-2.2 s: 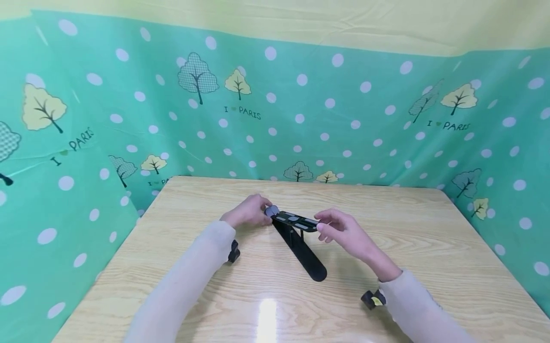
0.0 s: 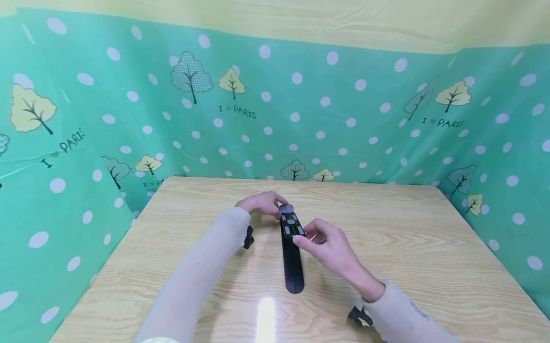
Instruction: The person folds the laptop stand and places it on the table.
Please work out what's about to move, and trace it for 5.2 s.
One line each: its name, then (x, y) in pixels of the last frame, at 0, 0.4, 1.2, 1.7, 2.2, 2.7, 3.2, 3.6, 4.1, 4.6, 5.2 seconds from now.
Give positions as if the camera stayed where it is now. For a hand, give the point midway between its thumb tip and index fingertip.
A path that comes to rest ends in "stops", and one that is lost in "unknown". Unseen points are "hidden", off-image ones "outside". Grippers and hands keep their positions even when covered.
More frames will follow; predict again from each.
left hand: (281, 213) (280, 212) (274, 226) (280, 238) (281, 241) (281, 240) (282, 234) (282, 232) (282, 232) (281, 232) (281, 240)
right hand: (295, 238) (301, 232) (305, 226) (300, 235) (300, 240) (300, 240) (299, 232) (298, 232) (298, 233) (300, 232) (297, 241)

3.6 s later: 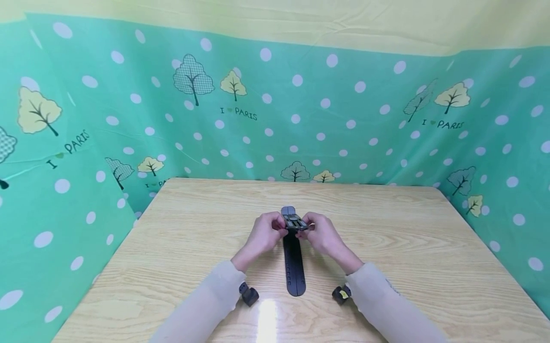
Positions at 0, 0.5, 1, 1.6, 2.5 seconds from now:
left hand: (283, 233) (283, 233) (281, 232) (282, 240) (281, 251)
right hand: (298, 233) (298, 234) (300, 233) (297, 241) (296, 252)

